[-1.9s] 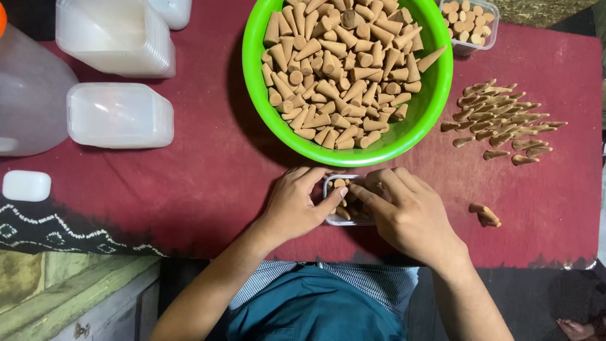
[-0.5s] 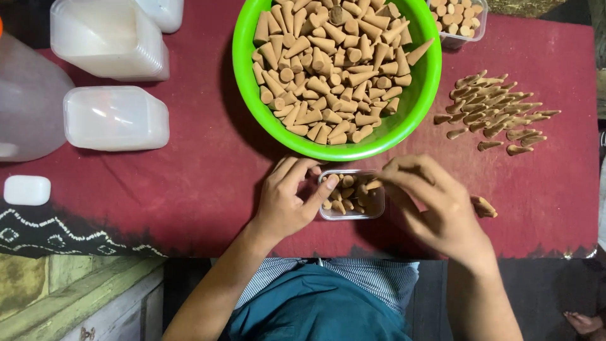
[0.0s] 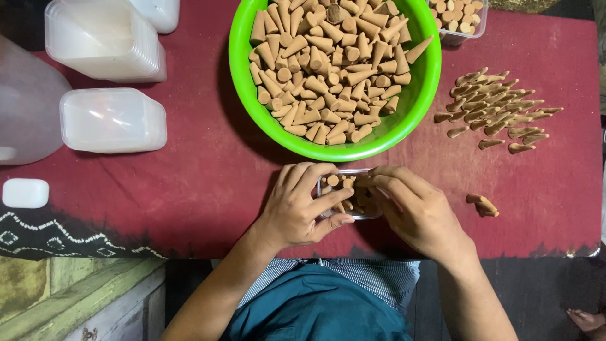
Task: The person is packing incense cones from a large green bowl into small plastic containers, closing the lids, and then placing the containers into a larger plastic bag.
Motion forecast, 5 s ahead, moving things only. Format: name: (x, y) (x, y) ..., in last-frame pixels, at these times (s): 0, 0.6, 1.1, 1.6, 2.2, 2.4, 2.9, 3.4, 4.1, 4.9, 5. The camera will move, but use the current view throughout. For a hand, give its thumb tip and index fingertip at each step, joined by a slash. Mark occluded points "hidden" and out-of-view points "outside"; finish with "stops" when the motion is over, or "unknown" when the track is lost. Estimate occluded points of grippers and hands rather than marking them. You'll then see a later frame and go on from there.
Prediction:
left hand: (353, 220)/(350, 192) (337, 193)/(345, 187) (333, 182)/(334, 165) (334, 182)/(331, 168) (335, 184)/(334, 169) (334, 184)/(333, 169) (335, 185)/(334, 169) (334, 187)/(331, 169) (343, 122)/(353, 104) (375, 188)/(384, 176) (368, 205)/(370, 191)
right hand: (375, 188)/(369, 182) (363, 187)/(356, 187) (372, 191)/(361, 197) (353, 192)/(342, 195) (352, 188)/(353, 189) (348, 185)/(354, 189) (355, 183)/(357, 185) (366, 194)/(365, 187) (411, 203)/(412, 192) (420, 202)/(419, 196) (418, 202)/(416, 196)

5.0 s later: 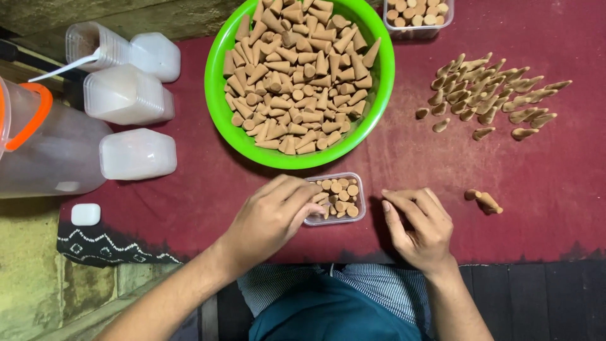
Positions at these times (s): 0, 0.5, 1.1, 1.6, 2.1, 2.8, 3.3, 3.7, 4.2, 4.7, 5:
small clear plastic container of cones: (332, 199) (332, 199) (332, 199) (332, 199) (332, 199) (332, 199) (332, 199) (332, 199) (331, 193) (325, 214) (326, 211)
left hand: (321, 206)/(322, 192) (330, 200)/(323, 198) (330, 197)/(319, 193) (320, 200)/(328, 191) (323, 198)/(326, 195) (320, 208)/(312, 201) (324, 199)/(318, 198) (318, 190)/(314, 177) (312, 191)/(305, 172) (304, 211)/(318, 176) (307, 214)/(319, 191)
right hand: (385, 201)/(380, 195) (384, 199)/(379, 193) (382, 199)/(376, 195) (380, 199)/(373, 194) (378, 199)/(372, 193) (378, 199)/(371, 193) (378, 199)/(372, 194) (377, 199)/(369, 193) (351, 221)/(353, 209) (362, 220)/(348, 211) (334, 168)/(324, 154)

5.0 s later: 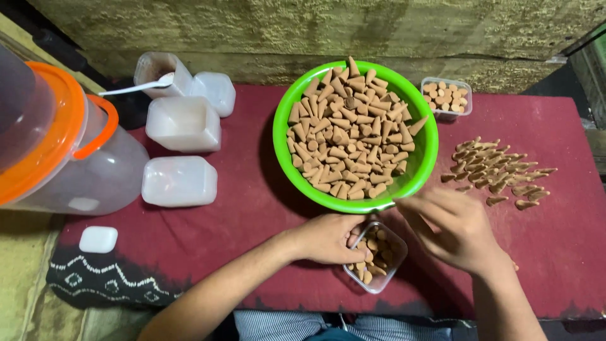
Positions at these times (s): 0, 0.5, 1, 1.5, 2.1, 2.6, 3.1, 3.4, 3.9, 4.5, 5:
tan incense cone: hidden hidden (388, 217) (380, 252) (378, 253) (378, 252) hidden hidden hidden hidden hidden
left hand: (366, 258)/(371, 237) (362, 257)/(349, 244) (364, 255)/(353, 241) (362, 250)/(354, 236) (367, 259)/(361, 231) (372, 250)/(370, 216) (357, 250)/(353, 237) (362, 259)/(355, 240) (356, 255)/(375, 240) (356, 254)/(373, 247) (354, 256)/(371, 249)
right hand: (403, 216)/(398, 203) (354, 130)/(353, 125) (409, 223)/(399, 211) (386, 259)/(387, 260) (382, 261)/(381, 263) (373, 271)/(370, 266) (369, 254)/(377, 261) (370, 254)/(374, 259) (379, 262)/(372, 257) (380, 256)/(382, 252) (359, 180)/(356, 168)

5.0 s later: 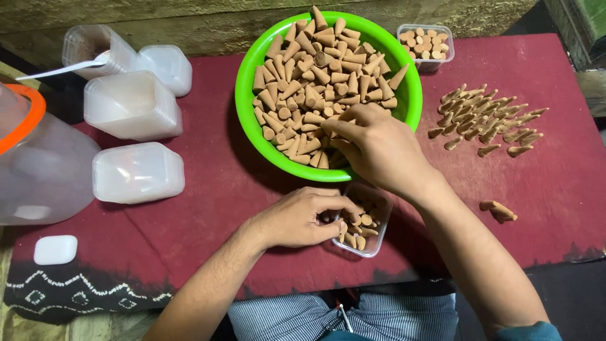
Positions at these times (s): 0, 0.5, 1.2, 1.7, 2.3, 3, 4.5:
tan incense cone: (324, 131) (362, 190) (367, 228) (365, 232) hidden hidden hidden
tan incense cone: hidden hidden hidden hidden hidden (361, 98) (352, 227)
left hand: (339, 227)/(357, 217) (341, 223)/(356, 213) (342, 223)/(358, 215) (342, 223)/(358, 217) (339, 223)/(355, 218) (339, 222)/(357, 217) (351, 229)/(355, 216)
right hand: (336, 143)/(330, 129) (384, 188)/(374, 178) (365, 239)/(371, 231) (364, 234)/(373, 238) (371, 152)/(374, 137) (358, 98)/(373, 97) (360, 231)/(367, 227)

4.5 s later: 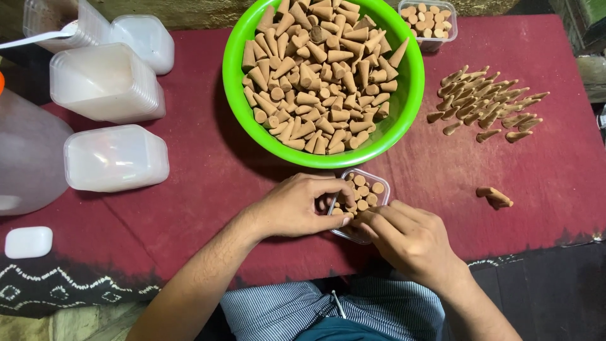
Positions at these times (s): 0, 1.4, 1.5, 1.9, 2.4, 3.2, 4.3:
left hand: (348, 220)/(352, 206) (362, 222)/(325, 195) (350, 208)/(324, 189) (339, 205)/(323, 204) (339, 205)/(330, 205) (353, 204)/(345, 211) (349, 206)/(335, 204)
right hand: (358, 222)/(365, 217) (369, 233)/(375, 212) (371, 230)/(376, 211) (364, 236)/(377, 221) (363, 234)/(380, 224) (364, 234)/(383, 220) (363, 225)/(365, 219)

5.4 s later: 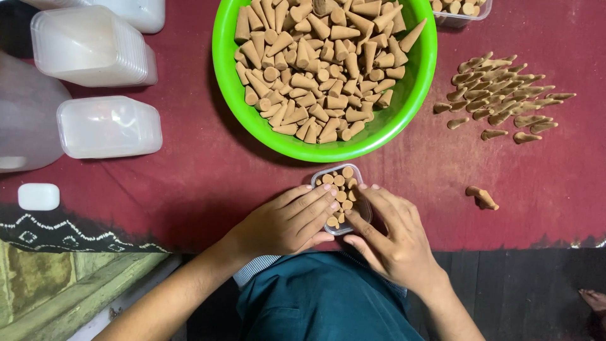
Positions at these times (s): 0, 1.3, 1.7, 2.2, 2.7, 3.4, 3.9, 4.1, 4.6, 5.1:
left hand: (336, 238)/(335, 205) (328, 238)/(332, 215) (327, 237)/(332, 221) (327, 230)/(328, 214) stops
right hand: (345, 238)/(349, 212) (334, 211)/(346, 201) (337, 213)/(344, 209) (338, 232)/(347, 217) (342, 221)/(349, 214) (353, 196)/(362, 189) (353, 181)/(352, 181) (351, 183)/(353, 184) (341, 190)/(352, 183) (348, 187)/(344, 184)

